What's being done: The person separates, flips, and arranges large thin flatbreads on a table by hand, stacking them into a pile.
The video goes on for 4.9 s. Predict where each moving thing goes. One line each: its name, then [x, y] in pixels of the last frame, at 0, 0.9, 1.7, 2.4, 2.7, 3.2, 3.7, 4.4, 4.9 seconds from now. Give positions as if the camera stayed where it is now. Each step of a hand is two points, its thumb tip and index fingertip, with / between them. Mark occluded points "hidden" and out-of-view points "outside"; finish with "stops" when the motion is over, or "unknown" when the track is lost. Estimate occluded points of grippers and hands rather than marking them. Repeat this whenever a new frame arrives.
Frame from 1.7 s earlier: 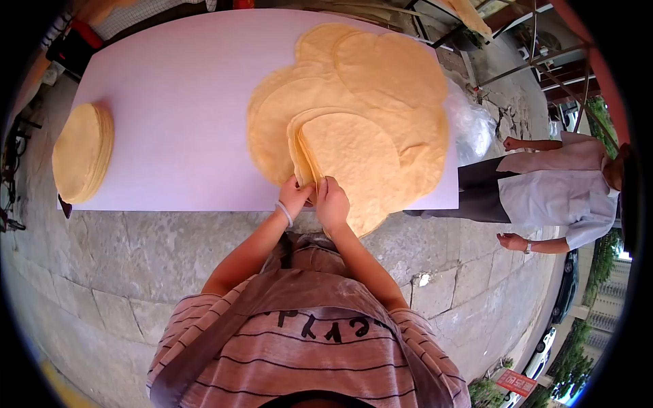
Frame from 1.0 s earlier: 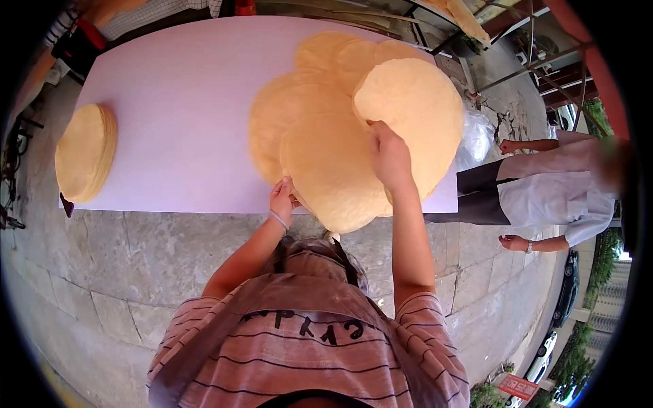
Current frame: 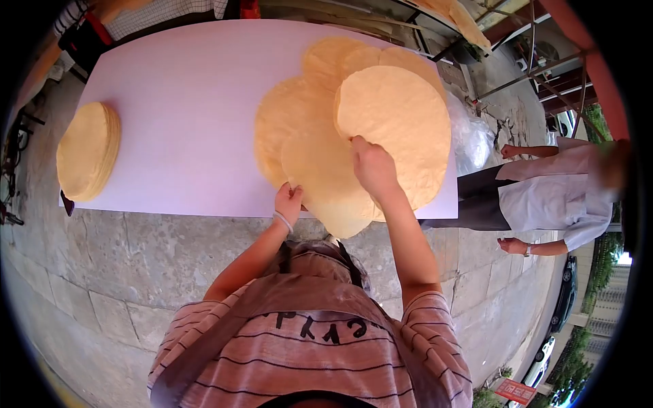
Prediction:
bunch of thin round flatbreads: [393, 131] [330, 135] [372, 66] [315, 142] [312, 136] [276, 138] [277, 164] [52, 131] [83, 152]
left hand: [300, 187]/[303, 188] [293, 175]/[295, 176] [285, 183]/[277, 179] [280, 168]/[284, 170] [294, 173]/[299, 172] [222, 182]/[226, 170] [241, 202]/[243, 197] [25, 174]/[28, 166] [67, 189]/[68, 188]
right hand: [358, 153]/[357, 147] [310, 172]/[306, 164] [383, 70]/[376, 60] [289, 177]/[294, 166] [301, 134]/[303, 121] [342, 174]/[339, 161] [333, 171]/[333, 171] [61, 95]/[60, 86] [104, 148]/[105, 146]

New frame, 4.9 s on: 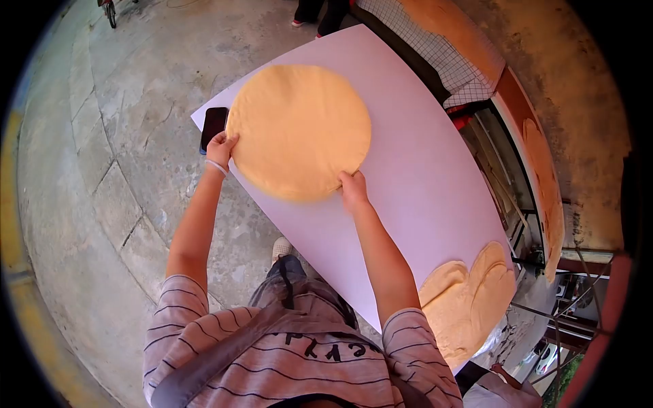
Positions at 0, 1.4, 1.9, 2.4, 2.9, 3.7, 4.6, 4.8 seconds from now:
few thin round flatbreads: [444, 296] [450, 314] [450, 301] [452, 302] [449, 289] [433, 275] [436, 302] [423, 289]
left hand: [237, 135]/[236, 132] [439, 285]/[433, 273] [416, 278]/[415, 272] [428, 279]/[428, 281] [390, 252]/[386, 253] [385, 285]/[385, 282] [398, 264]/[397, 260] [377, 262]/[377, 261]
right hand: [339, 178]/[337, 172] [436, 326]/[435, 328] [464, 317]/[467, 318] [433, 288]/[424, 287] [500, 293]/[498, 286] [413, 307]/[416, 298] [475, 281]/[471, 279] [439, 299]/[435, 299]

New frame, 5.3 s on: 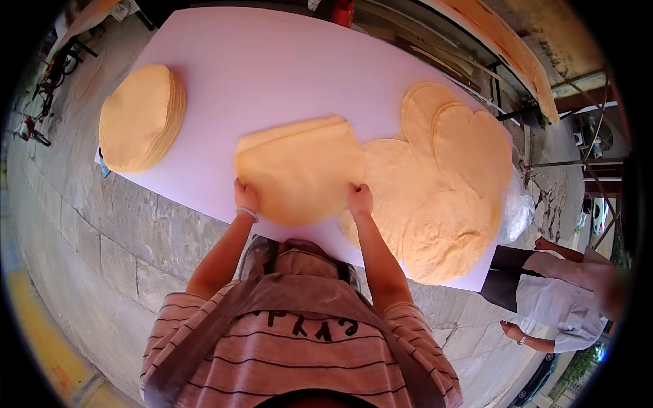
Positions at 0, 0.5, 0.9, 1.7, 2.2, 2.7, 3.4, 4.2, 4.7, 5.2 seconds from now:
few thin round flatbreads: [300, 170] [268, 175] [177, 121] [174, 61] [187, 64] [236, 58] [259, 118] [140, 117] stops
left hand: [247, 181]/[246, 175] [207, 171]/[215, 163] [122, 111]/[128, 102] [122, 39]/[133, 32] [114, 60]/[123, 55] [145, 54]/[158, 49] [205, 133]/[208, 133] [99, 149]/[99, 143] [113, 138]/[102, 125] [170, 128]/[161, 103]
right hand: [350, 184]/[355, 191] [353, 175]/[347, 174] [226, 80]/[212, 88] [190, 122]/[174, 113] [233, 93]/[220, 92] [315, 61]/[312, 59] [305, 141]/[315, 138] [162, 122]/[166, 115] [160, 129]/[170, 121] [357, 166]/[357, 172]

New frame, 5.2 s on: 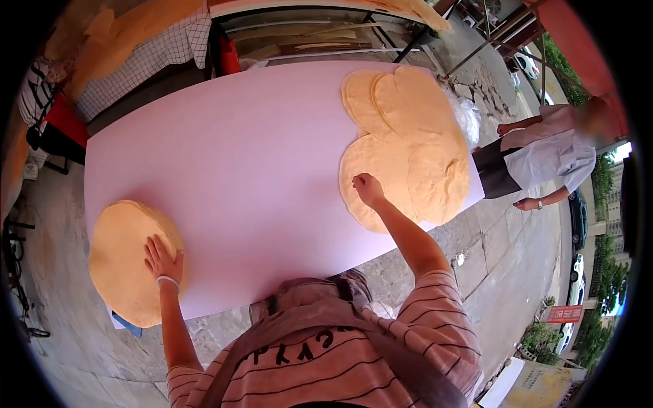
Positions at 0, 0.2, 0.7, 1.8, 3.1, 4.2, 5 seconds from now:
bunch of thin round flatbreads: [413, 102] [413, 102] [426, 93] [451, 98] [444, 128] [367, 190] [347, 170]
small pile of thin round flatbreads: hidden [388, 99] [404, 99] [350, 173] [313, 177] [313, 177] [309, 193]
left hand: [179, 253]/[153, 236] [213, 226]/[192, 216] [385, 127]/[378, 118] [330, 180]/[331, 179] [353, 219]/[356, 218] [343, 217]/[345, 224] [294, 196]/[299, 196]
right hand: [355, 178]/[355, 182] [408, 134]/[409, 136] [418, 119]/[419, 113] [454, 132]/[450, 130] [430, 155]/[426, 149] [367, 229]/[361, 222] [329, 195]/[325, 188]

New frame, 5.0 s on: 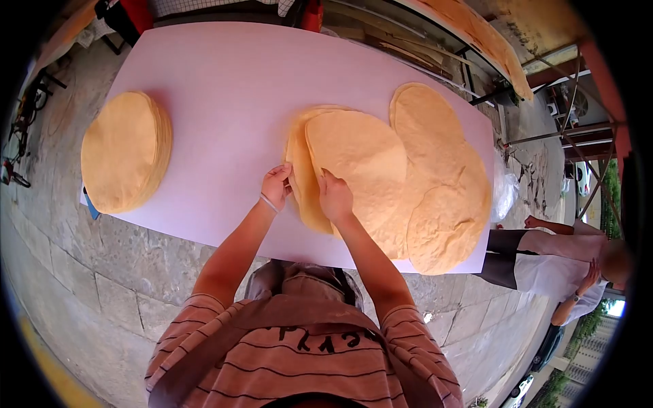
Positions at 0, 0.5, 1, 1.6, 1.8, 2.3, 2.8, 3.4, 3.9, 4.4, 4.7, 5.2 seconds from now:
bunch of thin round flatbreads: [355, 165] [382, 161] [345, 157] [441, 135] [363, 163] [380, 172] [362, 169] [422, 170] [333, 174] [332, 178] [342, 181] [320, 196]
small pile of thin round flatbreads: [306, 168] [322, 168] [304, 158] [339, 169] [311, 156] [326, 162] [294, 168] [320, 175] hidden hidden hidden [354, 144]
left hand: [288, 162]/[293, 165] [271, 166]/[273, 167] [321, 176]/[325, 169] [283, 147]/[286, 150] [309, 147]/[312, 155] [287, 148]/[293, 152] [301, 182]/[299, 178] [274, 175]/[275, 181] [269, 192]/[265, 191] [292, 194]/[297, 200] [298, 199]/[306, 196] [264, 209]/[261, 211]
right hand: [322, 179]/[322, 171] [413, 147]/[412, 147] [335, 151]/[329, 155] [419, 135]/[418, 132] [331, 159]/[331, 155] [404, 161]/[398, 161] [319, 179]/[321, 184] [471, 156]/[468, 155] [305, 208]/[304, 200] [296, 206]/[299, 197] [373, 161]/[375, 134] [372, 202]/[369, 203]

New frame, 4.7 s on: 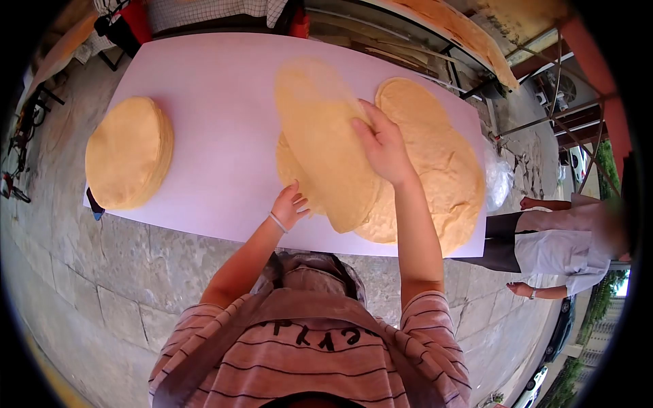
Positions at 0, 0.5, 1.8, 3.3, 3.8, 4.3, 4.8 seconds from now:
bunch of thin round flatbreads: [329, 143] [313, 182] [119, 155] [123, 148] stops
small pile of thin round flatbreads: hidden [344, 136] [344, 136] [314, 181] [328, 153] [299, 165] [410, 188]
left hand: [293, 181]/[301, 182] [262, 198]/[259, 202] [98, 194]/[94, 191] [271, 195]/[278, 196] [269, 201]/[275, 200] [266, 185]/[274, 186] [386, 157]/[385, 145]
right hand: [354, 123]/[354, 101] [365, 187]/[363, 190] [158, 132]/[161, 136] [346, 163]/[347, 167] [339, 144]/[331, 134] [296, 205]/[296, 197] [470, 173]/[467, 176]

